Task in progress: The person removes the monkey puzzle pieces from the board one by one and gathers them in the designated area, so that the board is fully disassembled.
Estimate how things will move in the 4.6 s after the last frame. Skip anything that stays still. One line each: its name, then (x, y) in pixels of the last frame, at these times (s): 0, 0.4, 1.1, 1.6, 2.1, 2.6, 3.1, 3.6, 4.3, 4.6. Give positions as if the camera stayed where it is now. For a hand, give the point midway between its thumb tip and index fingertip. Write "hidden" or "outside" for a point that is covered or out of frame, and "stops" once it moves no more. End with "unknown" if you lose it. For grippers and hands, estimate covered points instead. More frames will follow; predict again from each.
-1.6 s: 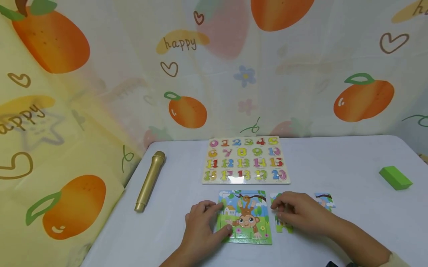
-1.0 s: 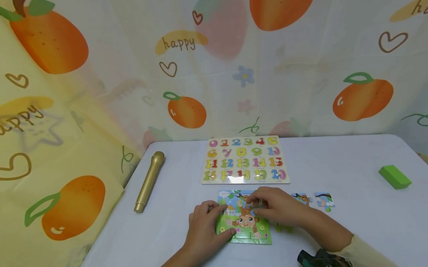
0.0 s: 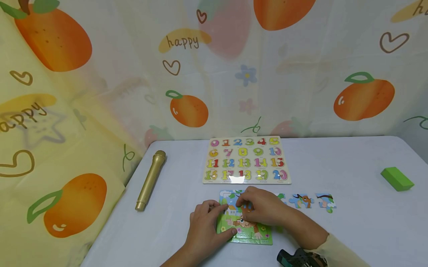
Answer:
monkey face center puzzle piece: (241, 218) (242, 218) (241, 218) (241, 217) (243, 215) (244, 215) (243, 214) (243, 214) (266, 217) (278, 219)
right hand: (236, 212) (236, 211) (237, 212) (236, 211) (235, 211) (235, 211) (236, 209) (236, 206) (255, 209) (266, 209)

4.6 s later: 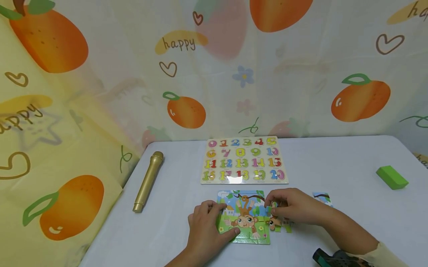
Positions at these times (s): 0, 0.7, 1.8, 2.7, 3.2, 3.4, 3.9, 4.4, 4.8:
monkey face center puzzle piece: (276, 219) (301, 223) (308, 226) (308, 226) (309, 230) stops
left hand: (229, 217) (230, 216) (230, 216) (230, 218) (236, 218) (243, 215) (247, 209) stops
right hand: (263, 209) (291, 215) (297, 215) (295, 212) (285, 209) (276, 206) (256, 204) (249, 203) (245, 202)

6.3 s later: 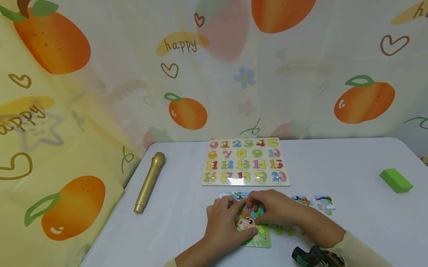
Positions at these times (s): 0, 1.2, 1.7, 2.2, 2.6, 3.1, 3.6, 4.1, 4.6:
monkey eye and ear puzzle piece: (257, 214) (266, 218) (279, 222) (302, 228) (315, 231) (332, 232) (332, 229) (330, 230) hidden
right hand: (247, 215) (257, 208) (271, 211) (292, 218) (306, 220) (323, 222) (326, 222) (321, 220) (290, 218)

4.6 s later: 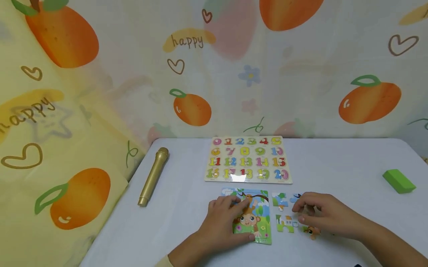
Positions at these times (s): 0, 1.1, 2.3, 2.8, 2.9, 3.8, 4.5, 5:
green corner puzzle piece with flowers: hidden (227, 228) (227, 228) (226, 227) (227, 226) (227, 224) (238, 233) (269, 241)
left hand: (249, 215) (219, 221) stops
right hand: (292, 215) (227, 220) (229, 220) (228, 220) (228, 220) (223, 215) (234, 223) (263, 229)

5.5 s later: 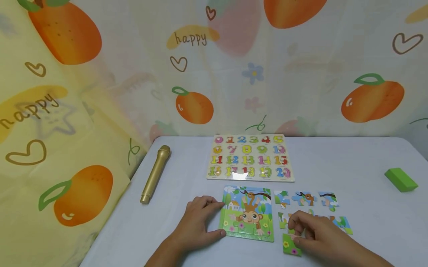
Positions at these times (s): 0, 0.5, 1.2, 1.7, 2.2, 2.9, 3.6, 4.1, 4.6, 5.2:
left hand: (222, 216) (222, 217) (223, 213) (237, 218) stops
right hand: (286, 233) (286, 239) (284, 236) (270, 223) (248, 211) (242, 223) (245, 220) (245, 220) (244, 221) (237, 221)

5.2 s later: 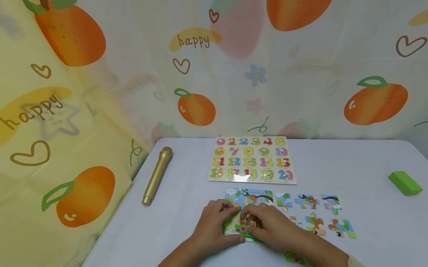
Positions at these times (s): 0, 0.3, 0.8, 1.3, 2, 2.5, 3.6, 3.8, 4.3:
green edge puzzle piece with monkey chin: (247, 228) (250, 229) (269, 234) (289, 238) (316, 252) (319, 256) (319, 258) stops
left hand: (240, 221) (240, 221) (239, 222) (240, 221) (240, 221) (240, 221) (244, 223) (248, 223) (257, 222)
right hand: (239, 223) (243, 222) (261, 225) (282, 229) (310, 242) (314, 249) (305, 245) (300, 240) (274, 225)

